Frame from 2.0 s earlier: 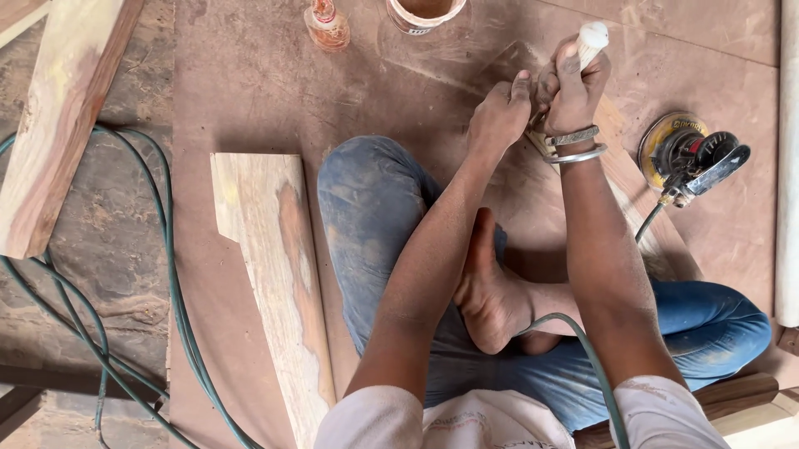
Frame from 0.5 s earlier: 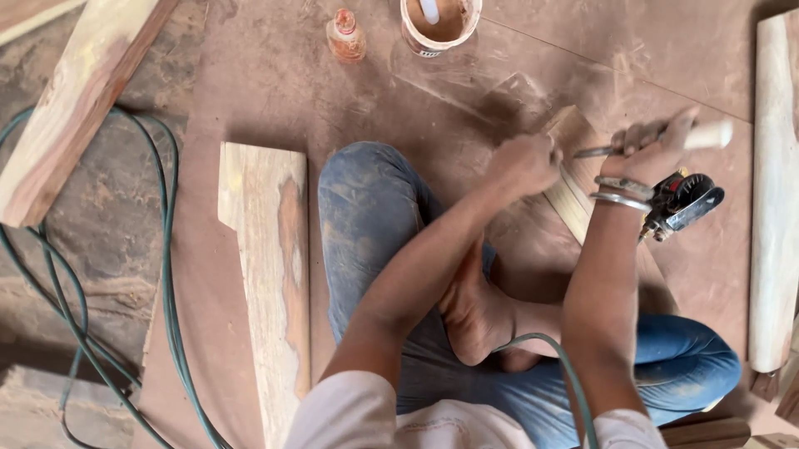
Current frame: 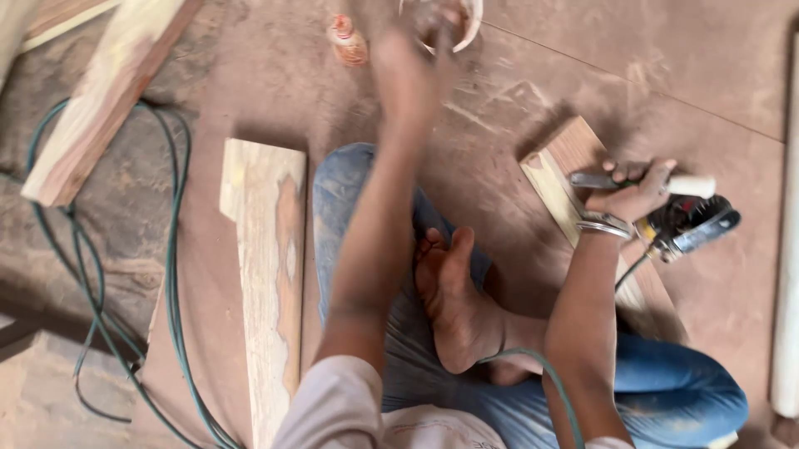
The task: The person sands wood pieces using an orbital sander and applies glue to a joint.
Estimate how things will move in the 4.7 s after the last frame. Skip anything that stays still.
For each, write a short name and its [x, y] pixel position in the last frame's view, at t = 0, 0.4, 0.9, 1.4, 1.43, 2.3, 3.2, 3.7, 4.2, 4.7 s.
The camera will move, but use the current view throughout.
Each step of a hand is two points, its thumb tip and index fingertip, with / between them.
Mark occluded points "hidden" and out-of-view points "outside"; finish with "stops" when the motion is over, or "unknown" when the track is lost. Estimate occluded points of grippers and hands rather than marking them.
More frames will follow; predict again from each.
chisel with white handle: [647, 183] [595, 160] [605, 170] [610, 167] [610, 168] [622, 186] [651, 127] [645, 127] [645, 126] [649, 121]
left hand: [447, 28]/[430, 23] [432, 41]/[433, 40] [432, 29]/[433, 31] [436, 26]/[434, 23] [436, 26]/[434, 23] [464, 28]/[463, 32] [527, 114]/[525, 111] [539, 127]/[526, 117] [534, 128]/[529, 124] [533, 126]/[540, 123]
right hand: [676, 158]/[653, 167] [609, 141]/[600, 143] [634, 141]/[634, 145] [636, 135]/[636, 141] [637, 136]/[636, 141] [635, 150]/[631, 157] [660, 101]/[655, 103] [652, 103]/[647, 106] stops

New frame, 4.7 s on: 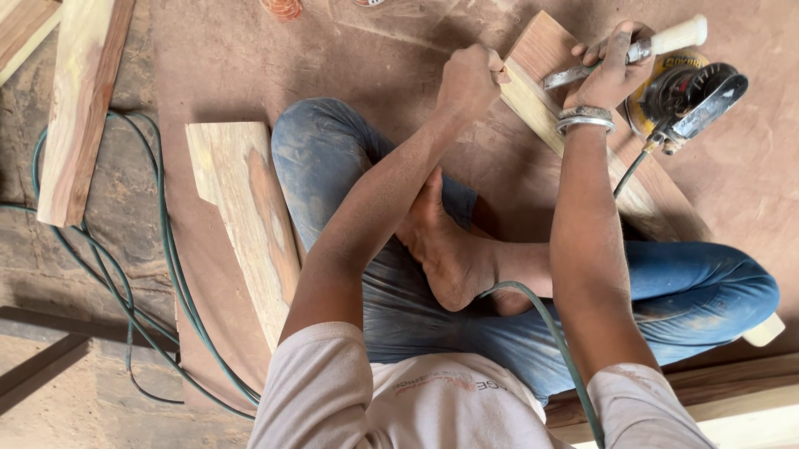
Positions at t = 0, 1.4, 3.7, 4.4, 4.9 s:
chisel with white handle: [627, 55] [617, 58] [597, 61] outside outside
left hand: [496, 77]/[502, 72] [503, 69]/[499, 71] [481, 75]/[484, 79] [512, 78]/[501, 72] [509, 76]/[508, 73]
right hand: [629, 25]/[625, 35] [618, 34]/[620, 46] [624, 34]/[627, 57] outside unknown

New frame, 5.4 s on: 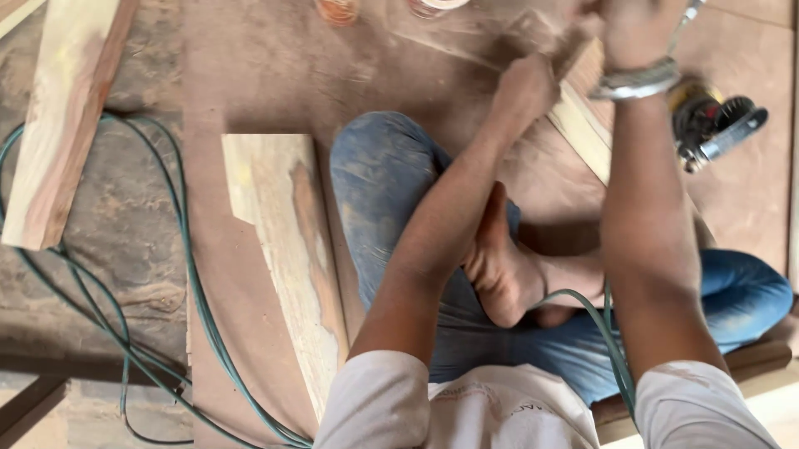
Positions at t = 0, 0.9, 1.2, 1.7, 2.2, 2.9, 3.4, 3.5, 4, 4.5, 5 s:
right hand: outside [576, 102]/[591, 97] [574, 101]/[589, 97] [575, 104]/[588, 100] [571, 104]/[586, 99] [571, 105]/[589, 103] [573, 105]/[591, 103] [574, 105]/[592, 105] [576, 105]/[597, 105] stops

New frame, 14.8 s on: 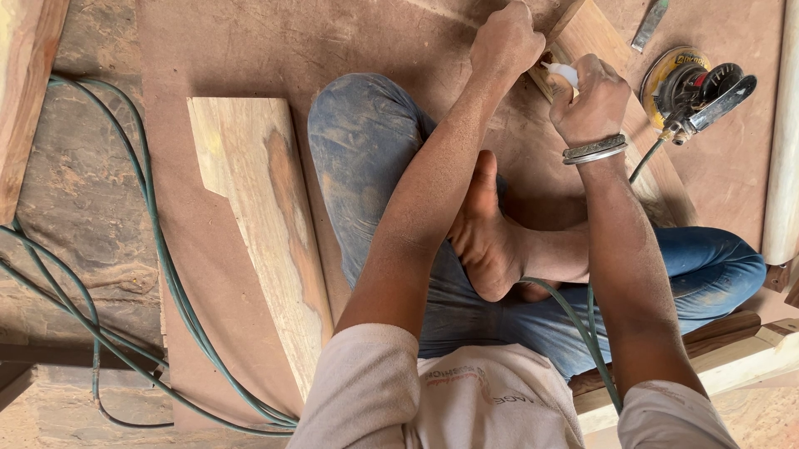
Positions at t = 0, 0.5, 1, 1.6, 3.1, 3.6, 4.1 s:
small white glue bottle: [566, 74] [564, 73] [563, 72] [565, 77] [585, 65] [592, 68] [593, 75]
left hand: [527, 37]/[525, 42] [529, 36]/[526, 40] [530, 35]/[526, 35] [524, 35]/[522, 37] [496, 9]/[489, 20] unknown
right hand: [554, 74]/[572, 80] [558, 76]/[569, 78] [561, 79]/[568, 79] [561, 79]/[572, 86] [576, 62]/[583, 69] [585, 69]/[589, 74] [585, 78]/[592, 77]

